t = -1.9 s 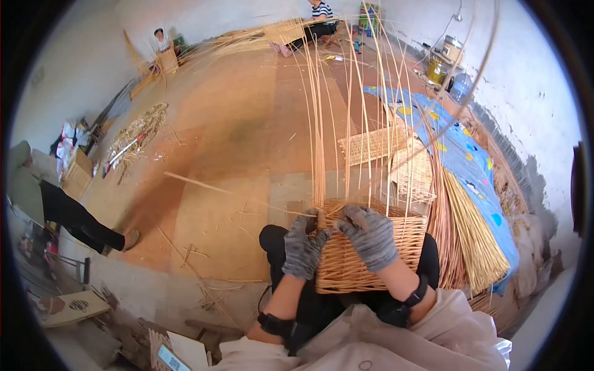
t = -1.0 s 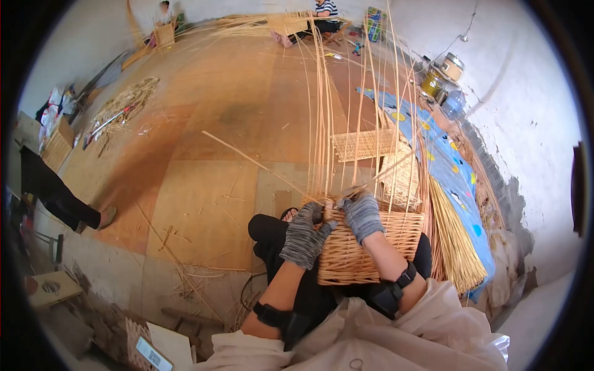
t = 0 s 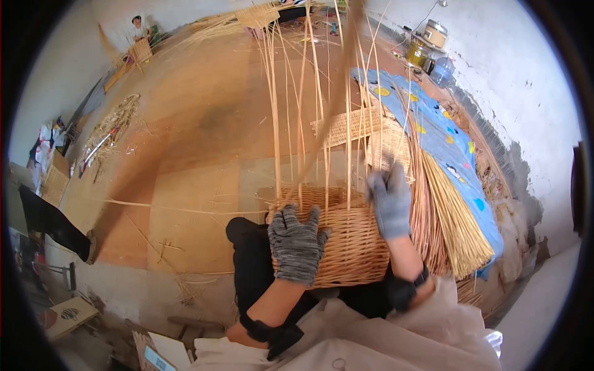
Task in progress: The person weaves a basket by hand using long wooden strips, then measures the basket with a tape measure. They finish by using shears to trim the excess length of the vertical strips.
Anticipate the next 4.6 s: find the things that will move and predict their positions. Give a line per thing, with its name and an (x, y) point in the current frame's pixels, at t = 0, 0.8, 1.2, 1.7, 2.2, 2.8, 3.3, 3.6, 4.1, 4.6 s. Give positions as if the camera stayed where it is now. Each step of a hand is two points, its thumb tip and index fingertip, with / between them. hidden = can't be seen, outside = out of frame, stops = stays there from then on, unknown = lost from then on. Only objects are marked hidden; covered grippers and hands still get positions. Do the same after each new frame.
woven wicker basket: (334, 241) (346, 232) (362, 227) (359, 229) (333, 239) (329, 242) (332, 240) (345, 237) (348, 231) (352, 224)
long wicker weaving strip: (320, 139) (430, 199) hidden hidden hidden hidden hidden hidden hidden hidden
left hand: (335, 231)/(319, 204) (387, 207)/(387, 195) (388, 209)/(386, 195) (409, 224)/(396, 210) (277, 225)/(259, 207) (310, 225)/(290, 210) (355, 228)/(337, 201) (372, 222)/(371, 201) (376, 195)/(372, 196) (379, 210)/(375, 203)
right hand: (368, 179)/(373, 163) (419, 203)/(414, 194) (386, 192)/(380, 172) (411, 192)/(414, 184) (237, 232)/(236, 214) (299, 157)/(297, 137) (349, 165)/(345, 147) (396, 209)/(401, 190) (404, 199)/(402, 191) (409, 204)/(405, 189)

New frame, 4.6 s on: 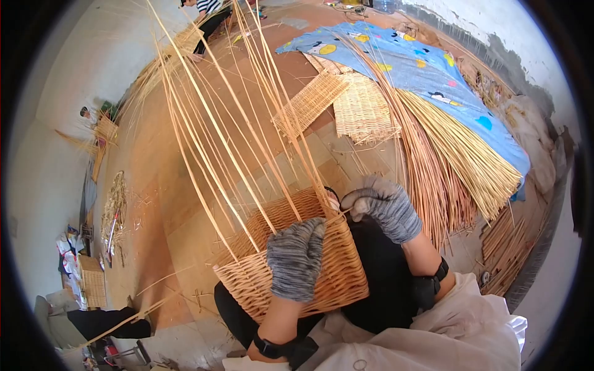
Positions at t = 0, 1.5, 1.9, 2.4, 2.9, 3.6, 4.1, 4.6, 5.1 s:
woven wicker basket: (290, 262) (285, 267) (285, 270) (287, 269) (287, 270) (268, 294) (257, 295) (265, 291) (289, 281)
long wicker weaving strip: (139, 315) (139, 315) (139, 315) (139, 315) (139, 315) (144, 352) (107, 313) (128, 305) (212, 222)
left hand: (321, 229)/(315, 221) (323, 226)/(318, 221) (326, 226)/(319, 223) (324, 219)/(314, 216) (349, 243)/(321, 221) (249, 280)/(229, 269) (225, 271)/(217, 258) (222, 262)/(225, 257) (226, 257)/(231, 251)
right hand: (357, 209)/(351, 184) (378, 158)/(382, 152) (348, 219)/(340, 209) (351, 222)/(332, 216) (350, 224)/(339, 216) (248, 294)/(242, 285) (237, 270)/(227, 260) (246, 268)/(236, 258) (233, 256)/(234, 241)

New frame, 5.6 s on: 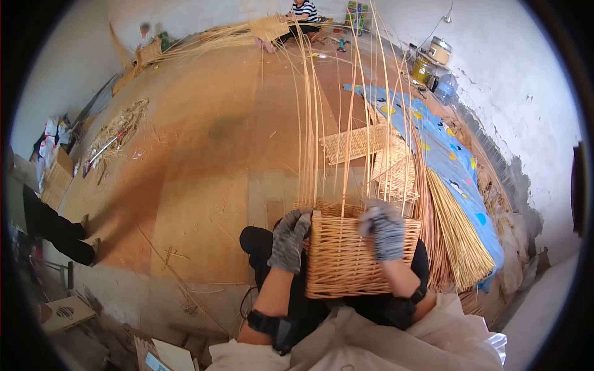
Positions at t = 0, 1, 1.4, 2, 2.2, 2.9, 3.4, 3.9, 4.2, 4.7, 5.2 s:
woven wicker basket: (357, 252) (359, 248) (353, 248) (327, 248) (328, 247) (348, 248) (348, 252) (355, 245) (356, 247) (356, 247) (361, 248)
long wicker weaving strip: (448, 155) (439, 143) (432, 155) (401, 171) (391, 176) (353, 194) (385, 210) (380, 204) (383, 202) (387, 199) (421, 187)
left hand: (306, 216)/(307, 210) (351, 234)/(344, 216) (350, 236)/(334, 213) (330, 234)/(310, 211) (328, 232)/(311, 215) (319, 221)/(315, 217) (301, 224)/(305, 221) (301, 226)/(304, 218) (303, 224)/(305, 216) (315, 219)/(314, 215) (335, 223)/(329, 219)
right hand: (386, 205)/(378, 199) (365, 208)/(360, 203) (366, 227)/(360, 206) (309, 202)/(319, 201) (306, 211)/(314, 208) (352, 188)/(352, 175) (375, 228)/(375, 219) (353, 231)/(354, 224) (362, 233)/(362, 227) (349, 226)/(346, 219) (412, 211)/(403, 214)

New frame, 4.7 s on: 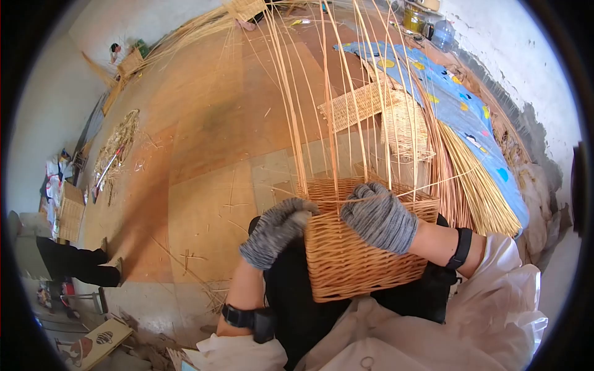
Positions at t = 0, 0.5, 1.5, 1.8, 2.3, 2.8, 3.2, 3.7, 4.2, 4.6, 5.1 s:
woven wicker basket: (365, 243) (371, 242) (378, 234) (375, 238) (355, 240) (321, 235) (318, 236) (345, 241) (356, 238) (340, 236) (327, 233)
long wicker weaving strip: (394, 195) (401, 183) (434, 191) (431, 189) (424, 183) (442, 191) (413, 212) (392, 201) hidden hidden hidden
left hand: (310, 217)/(311, 210) (337, 217)/(328, 213) (421, 206)/(414, 198) (431, 219)/(425, 188) (340, 231)/(305, 208) (336, 231)/(308, 210) (330, 236)/(307, 213) (319, 218)/(313, 217) (391, 222)/(378, 200) (335, 231)/(305, 207) (328, 230)/(308, 212)
right hand: (354, 219)/(350, 209) (429, 193)/(419, 197) (441, 190)/(438, 187) (448, 195)/(444, 211) (339, 227)/(343, 215) (317, 214)/(320, 207) (297, 234)/(302, 223) (324, 162)/(330, 135) (382, 168)/(380, 153) (361, 235)/(366, 208) (323, 235)/(320, 217)

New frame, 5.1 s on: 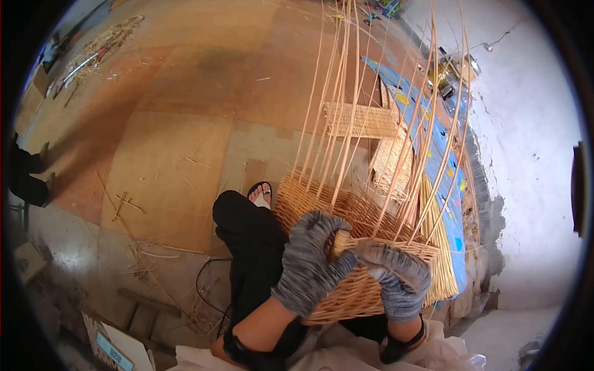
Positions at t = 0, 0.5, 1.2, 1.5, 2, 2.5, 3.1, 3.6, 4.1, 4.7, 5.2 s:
woven wicker basket: (353, 260) (361, 261) (348, 254) (343, 251) (354, 256) (366, 268) (381, 290) (338, 274) (364, 274) (295, 218) (295, 230)
left hand: (352, 255)/(338, 227) (370, 243)/(342, 223) (357, 255)/(340, 222) (355, 253)/(344, 227) (343, 237)/(343, 228) (336, 234)/(335, 218) (391, 302)/(395, 278) (395, 270)/(385, 256) (417, 276)/(438, 252) (328, 279)/(297, 246) (330, 280)/(312, 264)
right hand: (371, 268)/(373, 248) (389, 204)/(403, 179) (364, 245)/(361, 235) (359, 258)/(356, 248) (374, 218)/(387, 199) (440, 277)/(447, 267) (440, 298)/(452, 282) (400, 258)/(401, 253) (386, 312)/(383, 311) (357, 359)/(358, 359) (380, 333)/(380, 335)

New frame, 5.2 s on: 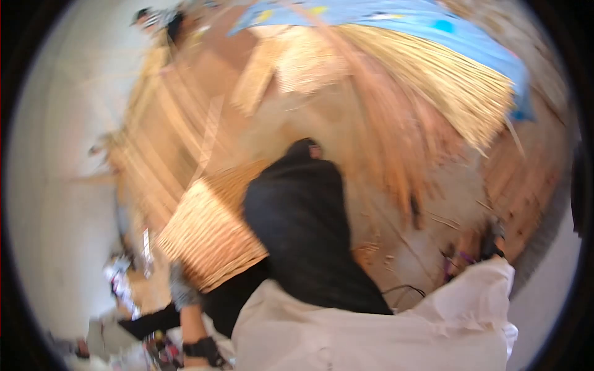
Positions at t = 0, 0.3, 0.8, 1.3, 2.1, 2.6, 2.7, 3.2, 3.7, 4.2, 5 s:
woven wicker basket: (215, 230) (220, 224) (205, 233) (201, 241) (201, 241) (192, 243) (194, 242) (196, 242) (201, 237) (197, 236) (190, 247)
blue tape measure: (482, 224) (470, 224) (437, 223) (221, 316) (241, 303) (220, 307) (214, 315) (224, 320) (224, 321) (240, 305) (236, 301)
left hand: (175, 263)/(176, 259) (172, 259)/(176, 252) (220, 290)/(212, 272) (239, 311)/(221, 293) (148, 240)/(152, 230) (159, 242)/(162, 236) (163, 239)/(163, 233) (167, 234)/(165, 225) (172, 233)/(171, 226) (179, 208)/(176, 194) (175, 217)/(166, 204)
right hand: (481, 215)/(487, 215) (481, 213)/(482, 217) (448, 231)/(446, 229) (215, 330)/(209, 288) (235, 280)/(240, 281) (212, 286)/(219, 291) (205, 293)/(215, 299) (217, 300)/(224, 300) (218, 300)/(222, 295) (232, 276)/(236, 275) (235, 273)/(244, 268)

